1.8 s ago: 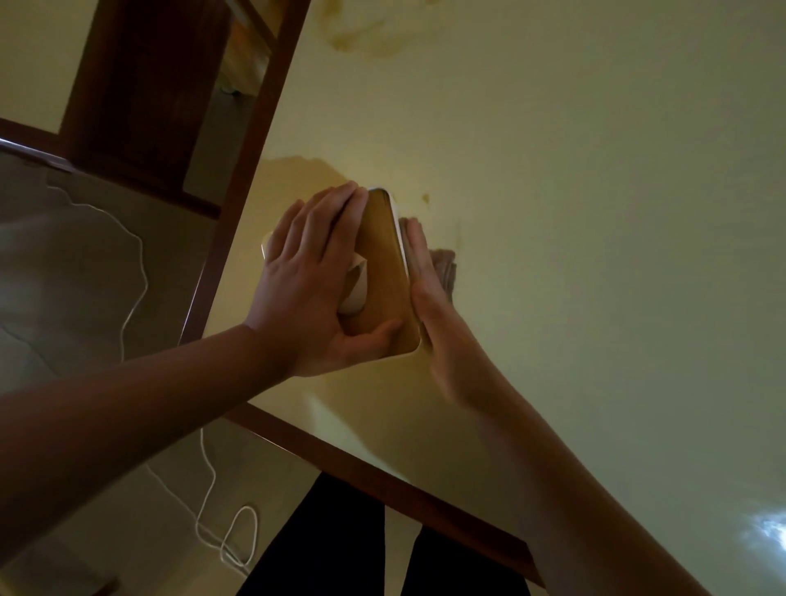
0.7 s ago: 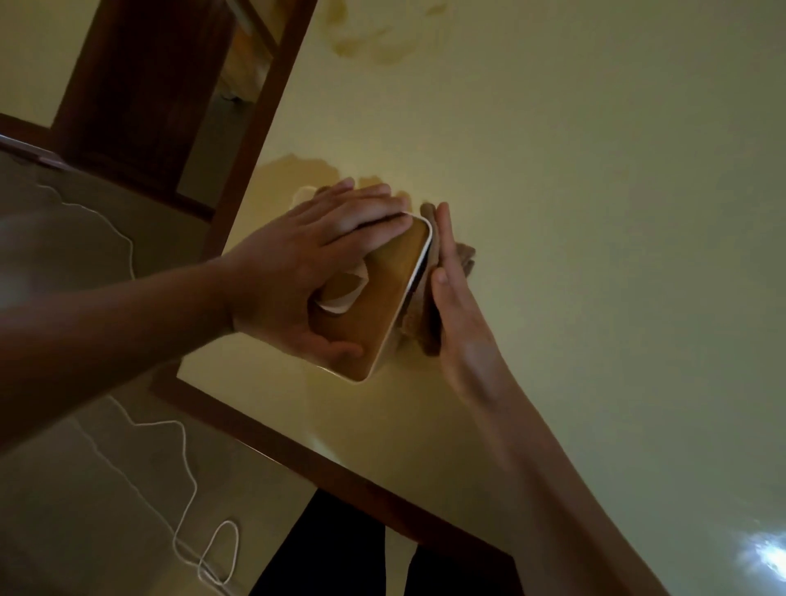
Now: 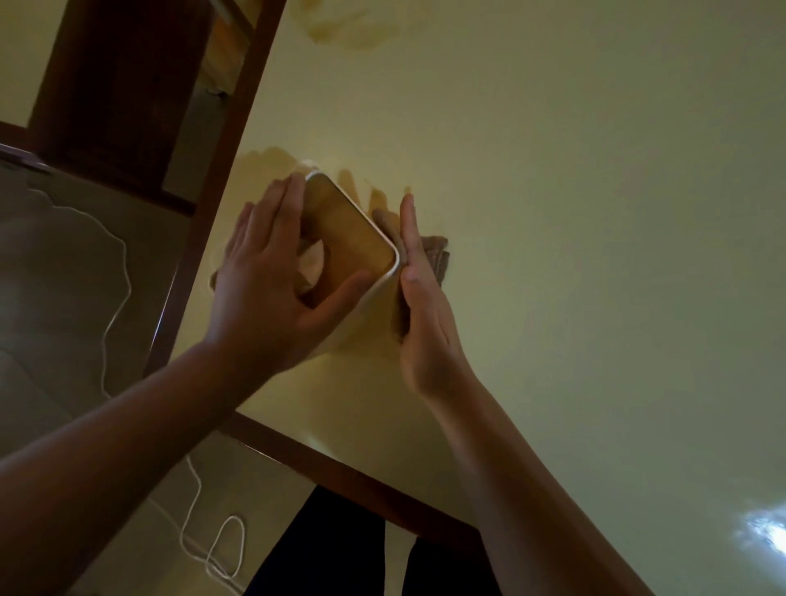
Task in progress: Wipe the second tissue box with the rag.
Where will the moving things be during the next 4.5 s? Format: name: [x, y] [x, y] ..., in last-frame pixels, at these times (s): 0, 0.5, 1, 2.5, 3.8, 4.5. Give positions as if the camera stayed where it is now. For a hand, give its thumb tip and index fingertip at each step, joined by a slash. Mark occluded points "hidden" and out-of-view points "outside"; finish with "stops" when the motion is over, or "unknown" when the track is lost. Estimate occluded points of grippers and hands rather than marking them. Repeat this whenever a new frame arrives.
white tissue box with wooden lid: [309, 262] [313, 282] [312, 285] [312, 281] [307, 283] [286, 291]
brown rag: [420, 262] [402, 320] [378, 213] [395, 258] [363, 197] [301, 362]
left hand: [371, 272]/[296, 175] [363, 327]/[336, 211] [365, 329]/[337, 212] [365, 326]/[336, 211] [366, 331]/[340, 213] [324, 306]/[345, 224]
right hand: [403, 257]/[405, 197] [392, 314]/[400, 253] [349, 192]/[344, 168] [389, 245]/[393, 206] [355, 203]/[361, 174] [368, 353]/[399, 279]

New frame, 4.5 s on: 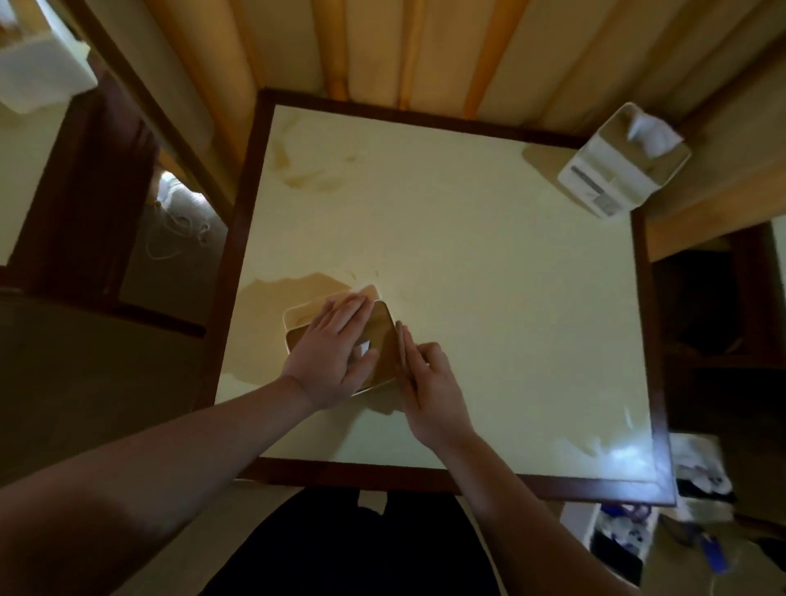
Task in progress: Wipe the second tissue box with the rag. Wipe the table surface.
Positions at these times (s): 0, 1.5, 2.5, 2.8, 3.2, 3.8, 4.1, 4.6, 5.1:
white tissue box with wooden lid: [344, 344] [335, 352] [321, 342] [326, 335] [278, 339] [284, 342] [300, 336] [318, 328] [316, 331]
brown rag: [404, 362] [423, 389] [437, 386] [437, 386] [437, 386] [432, 382] [439, 376] [367, 341] [364, 339]
left hand: [376, 345]/[368, 299] [309, 346]/[374, 324] [364, 345]/[345, 292] [341, 340]/[321, 284] [257, 341]/[249, 293] [315, 326]/[310, 280] [316, 321]/[312, 277] [318, 317]/[316, 272] [312, 325]/[312, 276]
right hand: [400, 367]/[406, 323] [417, 370]/[417, 342] [379, 363]/[385, 322] [369, 358]/[378, 311] [296, 379]/[299, 318] [409, 419]/[415, 389] [422, 398]/[417, 384] [337, 339]/[331, 342] [325, 359]/[330, 328]

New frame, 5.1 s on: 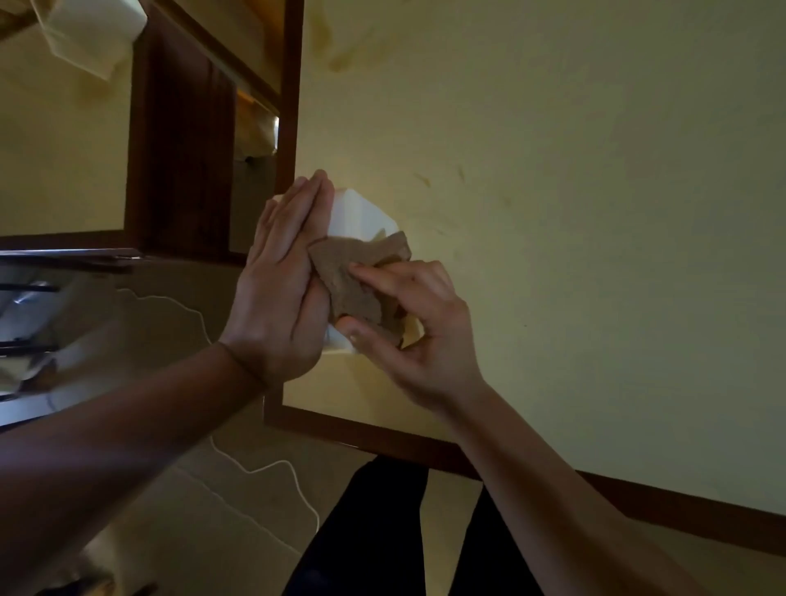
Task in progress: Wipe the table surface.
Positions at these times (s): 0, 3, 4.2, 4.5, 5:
white tissue box with wooden lid: [338, 270] [329, 272] [330, 271] [321, 268] [301, 282]
brown rag: [362, 283] [392, 252] [380, 297] [363, 291] [365, 302]
left hand: [326, 263]/[322, 187] [321, 257]/[318, 182] [321, 262]/[318, 186] [312, 256]/[315, 186] [308, 258]/[322, 191]
right hand: [351, 313]/[361, 265] [368, 271]/[388, 225] [360, 336]/[381, 275] [347, 331]/[369, 269] [363, 338]/[361, 275]

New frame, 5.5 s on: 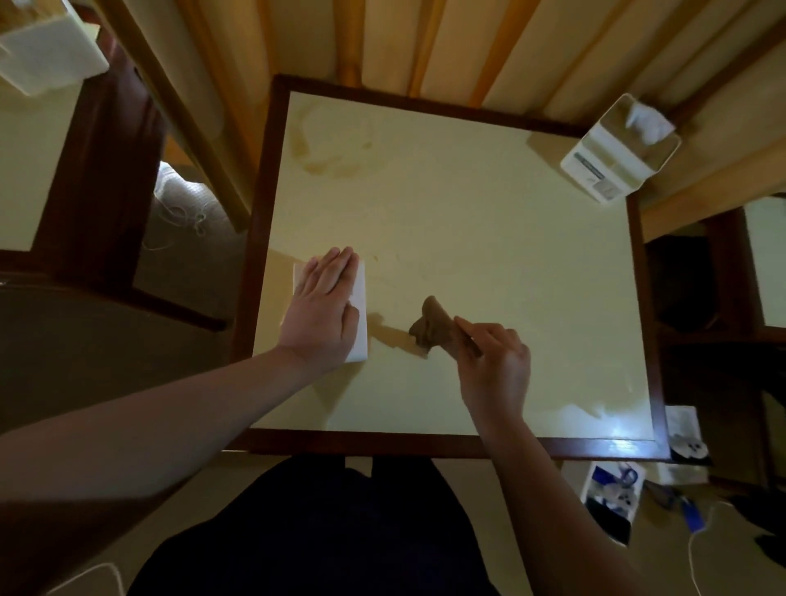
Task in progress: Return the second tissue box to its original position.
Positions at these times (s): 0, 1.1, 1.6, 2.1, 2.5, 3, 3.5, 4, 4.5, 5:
white tissue box with wooden lid: [329, 311] [317, 310] [364, 303] [405, 276] [430, 272] stops
brown rag: [440, 329] [457, 370] [457, 370] [457, 370] [457, 370] [459, 364] [439, 365] [358, 354] [319, 285] [327, 336]
left hand: [349, 298]/[352, 257] [294, 294]/[278, 268] [351, 282]/[340, 288] [379, 251]/[381, 244] [414, 250]/[401, 238] [369, 353]/[352, 336] [291, 351]/[278, 327] [258, 271]/[241, 243] stops
right hand: [458, 335]/[463, 321] [302, 335]/[347, 259] [404, 305]/[425, 265] [451, 291]/[461, 261] [471, 287]/[483, 259] [472, 381]/[452, 362] [419, 388]/[423, 345] [328, 368]/[342, 325] [284, 289]/[310, 254] [301, 355]/[307, 317]

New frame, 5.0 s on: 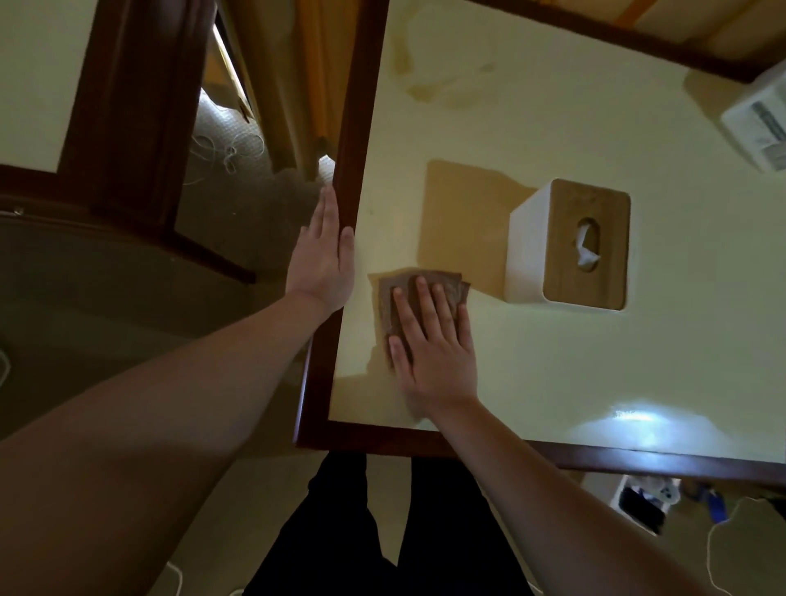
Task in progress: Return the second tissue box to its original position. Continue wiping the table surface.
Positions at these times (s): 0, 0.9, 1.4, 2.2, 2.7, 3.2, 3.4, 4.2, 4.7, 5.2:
brown rag: [422, 313] [409, 94] [431, 108] [491, 9] [461, 27] [445, 90] [493, 107] [429, 244] [512, 209] [425, 334]
left hand: [348, 227]/[328, 187] [357, 208]/[343, 193] [374, 145]/[355, 104] [384, 152]/[374, 112] [384, 150]/[374, 110] [383, 148]/[373, 115] stops
right hand: [397, 337]/[407, 290] [381, 100]/[396, 60] [401, 119]/[417, 78] [458, 5]/outside [430, 34]/outside [414, 97]/[431, 57] [462, 111]/[482, 72] [404, 264]/[410, 219] [481, 221]/[507, 187] [392, 357]/[409, 310]

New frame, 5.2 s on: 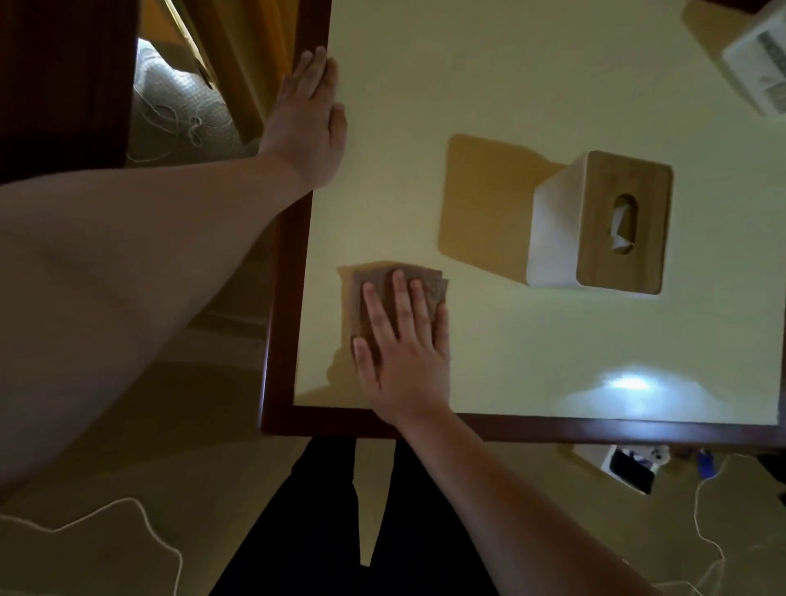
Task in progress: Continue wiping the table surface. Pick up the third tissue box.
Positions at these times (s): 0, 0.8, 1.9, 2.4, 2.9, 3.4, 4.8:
white tissue box with wooden lid: [607, 222] [607, 222] [612, 243] [583, 281] [583, 281] [590, 280] [618, 287]
brown rag: [398, 310] [427, 344] stops
left hand: [338, 105]/[325, 63] [497, 239]/[463, 172] [632, 241]/[604, 201] [611, 269]/[606, 221] [607, 272]/[612, 256] [588, 277]/[579, 266] [606, 253]/[591, 267]
right hand: [361, 336]/[377, 284] [655, 256]/[688, 197] [667, 232]/[681, 169] [629, 296]/[634, 231] [631, 295]/[636, 228] [632, 295]/[635, 225] [621, 252]/[624, 240]

